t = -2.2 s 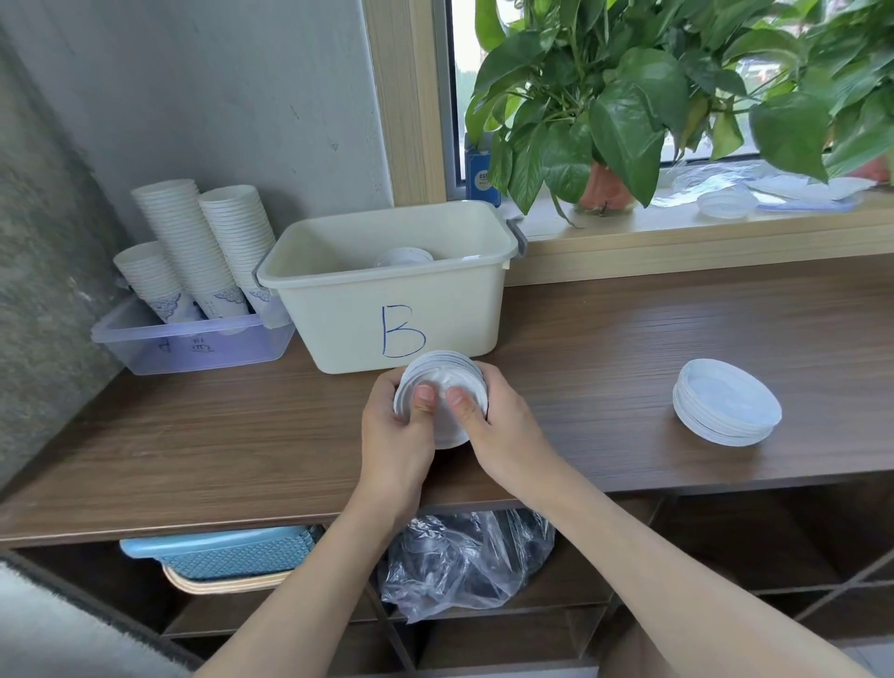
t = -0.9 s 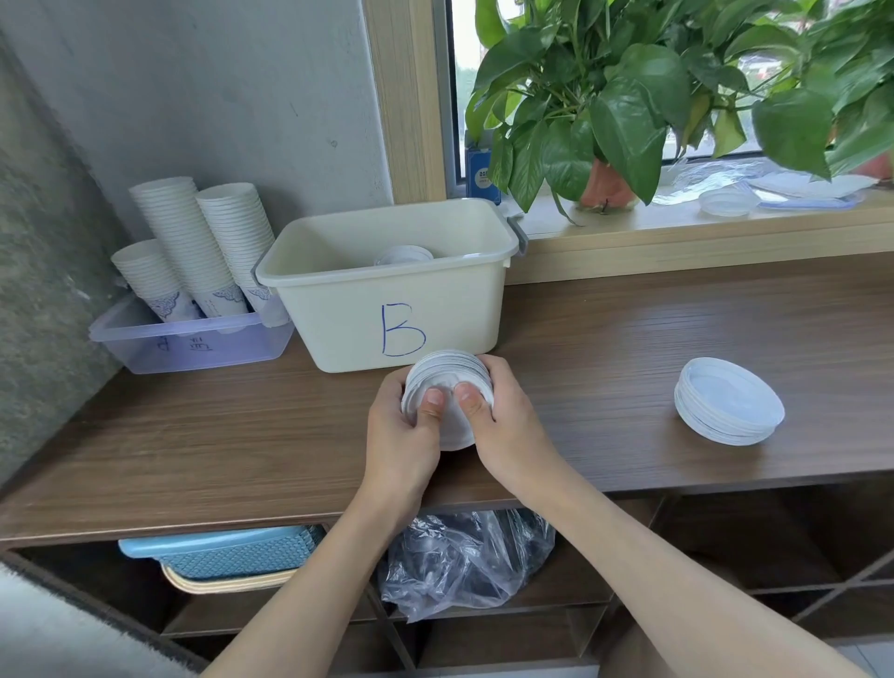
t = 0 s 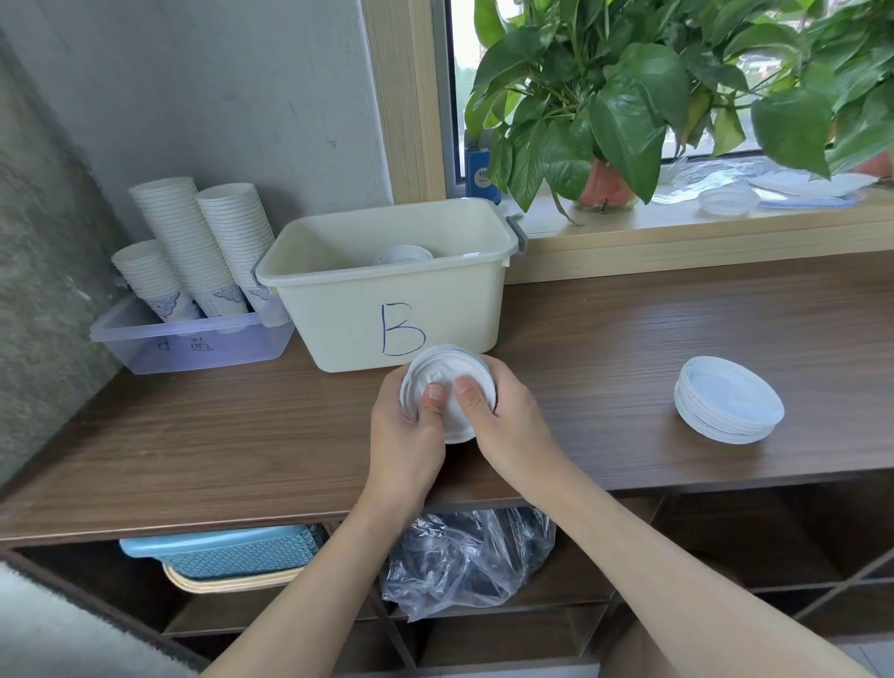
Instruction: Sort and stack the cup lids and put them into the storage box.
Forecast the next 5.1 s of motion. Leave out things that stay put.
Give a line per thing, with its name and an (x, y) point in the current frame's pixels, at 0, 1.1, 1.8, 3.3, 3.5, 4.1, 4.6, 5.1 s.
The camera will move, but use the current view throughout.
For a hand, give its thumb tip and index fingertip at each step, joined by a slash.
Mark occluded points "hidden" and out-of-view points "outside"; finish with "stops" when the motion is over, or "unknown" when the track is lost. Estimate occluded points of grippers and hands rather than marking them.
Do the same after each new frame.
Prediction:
large stack of white cup lids: (448, 393) (459, 399) (445, 396) (464, 400) (470, 403) (521, 411) (512, 404) (499, 398)
small stack of white cup lids: (731, 393) (731, 393) (731, 393) (731, 393) (731, 393) (731, 393) (728, 373) (580, 387)
left hand: (437, 379)/(434, 363) (452, 380)/(447, 360) (444, 375)/(431, 354) (452, 374)/(454, 374) (459, 378)/(469, 364) (518, 376)/(503, 365) (509, 378)/(506, 358) (489, 357)/(512, 356)
right hand: (458, 376)/(454, 364) (469, 384)/(463, 370) (451, 389)/(455, 361) (465, 371)/(472, 383) (473, 371)/(478, 383) (656, 382)/(681, 352) (665, 375)/(688, 361) (524, 416)/(557, 338)

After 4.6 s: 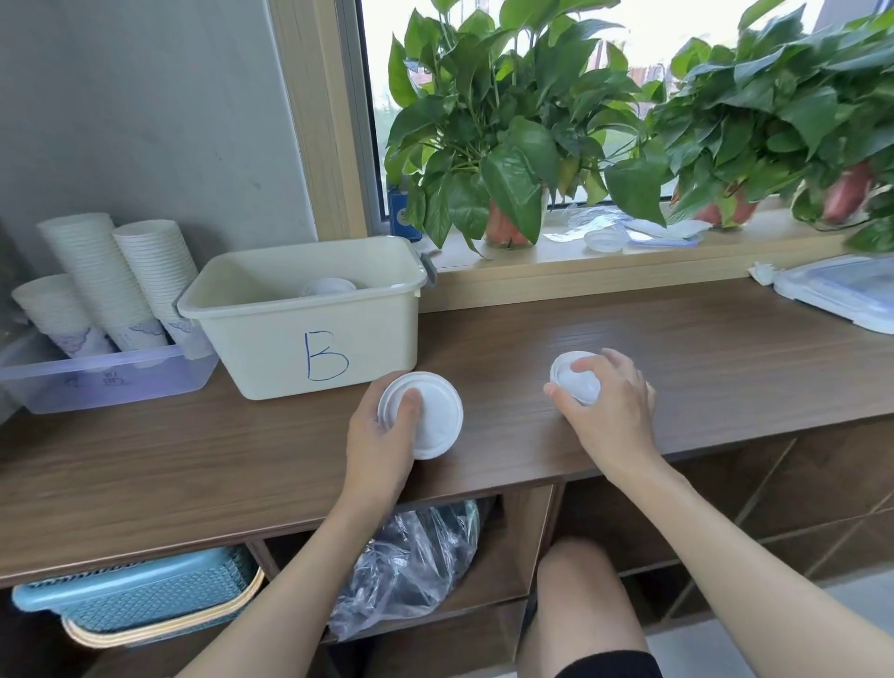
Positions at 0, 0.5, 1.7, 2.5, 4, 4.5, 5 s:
small stack of white cup lids: (577, 376) (448, 389) (415, 401) hidden hidden hidden hidden
left hand: (417, 392)/(416, 376) (400, 375)/(422, 374) (421, 402)/(421, 376) (408, 395)/(406, 379) (401, 392)/(398, 380) (401, 396)/(400, 385) (410, 392)/(406, 380)
right hand: (548, 384)/(566, 372) (428, 423)/(452, 356) (396, 451)/(426, 356) (421, 394)/(429, 369) (409, 396)/(416, 372) (411, 406)/(416, 383) (407, 396)/(413, 380)

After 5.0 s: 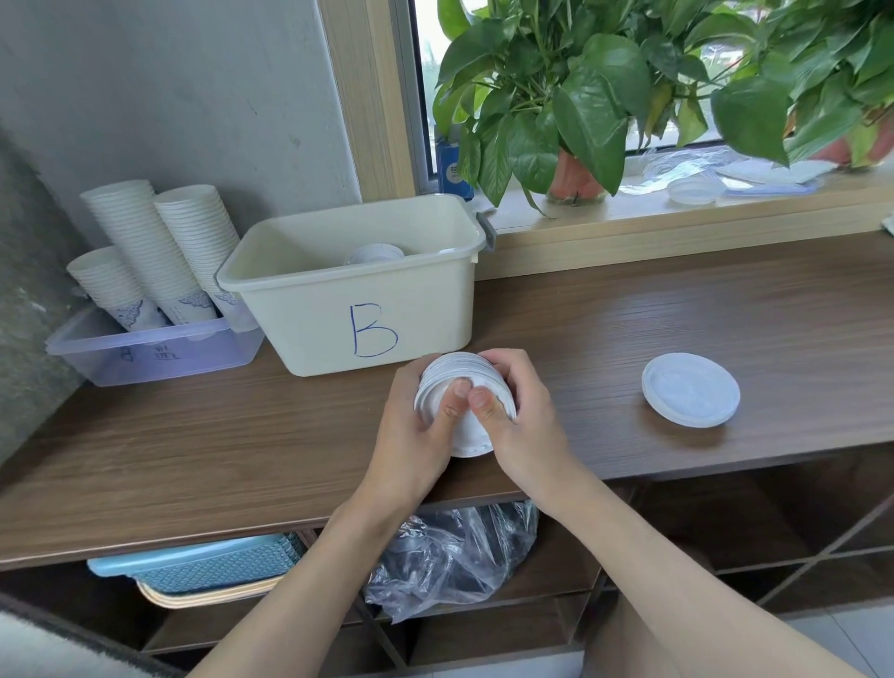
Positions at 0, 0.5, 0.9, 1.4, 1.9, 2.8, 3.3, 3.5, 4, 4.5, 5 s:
large stack of white cup lids: (465, 401) (464, 395) (464, 402) (460, 397) (459, 395) (461, 397) (471, 397) (474, 397) (475, 398) (454, 389) (443, 387)
thin stack of white cup lids: (690, 389) (690, 389) (690, 389) (690, 389) (690, 389) (690, 389) (690, 389) (690, 389) (645, 397) (523, 382) (455, 389)
left hand: (469, 375)/(463, 360) (464, 385)/(445, 354) (458, 401)/(454, 369) (460, 378)/(453, 361) (454, 372)/(451, 354) (463, 379)/(452, 355) (465, 383)/(463, 356) (469, 385)/(466, 357) (470, 384)/(468, 355) (454, 373)/(440, 347) (421, 354)/(446, 337)
right hand: (466, 381)/(471, 361) (470, 384)/(472, 357) (473, 398)/(475, 376) (466, 376)/(472, 353) (463, 376)/(466, 354) (465, 387)/(474, 365) (518, 371)/(523, 349) (615, 355)/(629, 336) (603, 393)/(651, 341) (491, 411)/(551, 310) (446, 423)/(487, 330)

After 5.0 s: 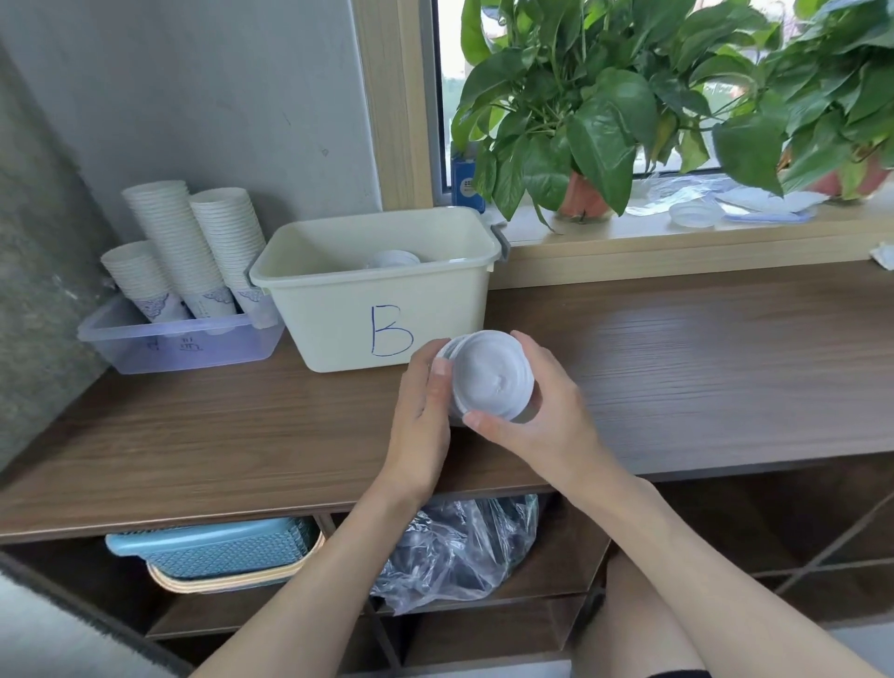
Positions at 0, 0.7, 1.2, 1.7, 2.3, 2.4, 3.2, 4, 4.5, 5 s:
large stack of white cup lids: (461, 383) (476, 392) (473, 397) (475, 398) (473, 399) (472, 399) (465, 395) (409, 217) (427, 193) (444, 214)
thin stack of white cup lids: (490, 375) (477, 390) hidden hidden hidden hidden hidden hidden hidden hidden
left hand: (444, 351)/(465, 338) (463, 378)/(456, 358) (464, 368)/(453, 357) (470, 379)/(456, 354) (464, 376)/(459, 359) (468, 374)/(453, 360) (458, 373)/(442, 358) (391, 209)/(409, 186) (418, 191)/(432, 193) (443, 208)/(449, 224)
right hand: (463, 417)/(503, 333) (474, 373)/(476, 352) (465, 381)/(478, 358) (481, 375)/(471, 361) (477, 373)/(475, 351) (476, 374)/(475, 349) (463, 385)/(471, 352) (402, 191)/(408, 183) (429, 163)/(434, 173) (433, 251)/(442, 162)

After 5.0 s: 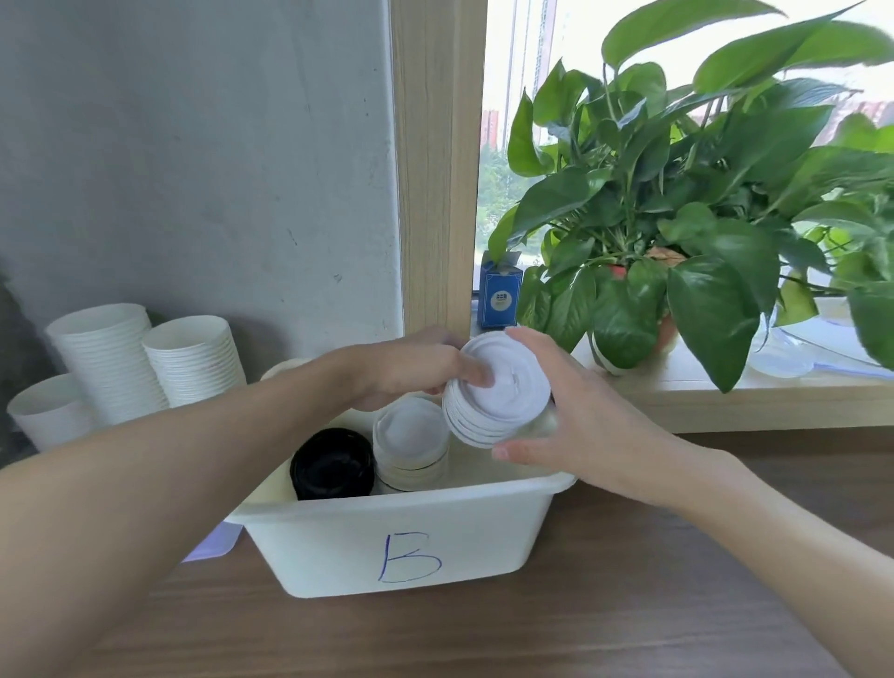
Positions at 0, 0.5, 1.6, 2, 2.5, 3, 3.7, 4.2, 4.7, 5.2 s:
large stack of white cup lids: (497, 389) (498, 379) (502, 414) (502, 428) (500, 439) (491, 446) (488, 446) (479, 451) stops
cream storage box marked B: (402, 492) (402, 492) (402, 492) (402, 492) (402, 492) (402, 492) (402, 492) (405, 484) (403, 482) (387, 477)
left hand: (495, 380)/(496, 386) (526, 381)/(511, 308) (510, 459)/(519, 368) (512, 474)/(521, 387) (502, 480)/(510, 403) (489, 485)/(496, 411) (493, 469)/(506, 417) (449, 433)/(448, 393) (330, 504)/(287, 404) (311, 488)/(264, 402)
right hand: (485, 457)/(500, 323) (485, 437)/(497, 307) (521, 532)/(520, 366) (524, 510)/(519, 368) (516, 467)/(515, 362) (497, 464)/(512, 351) (499, 460)/(515, 354) (499, 467)/(519, 363) (472, 494)/(520, 375) (442, 496)/(511, 375)

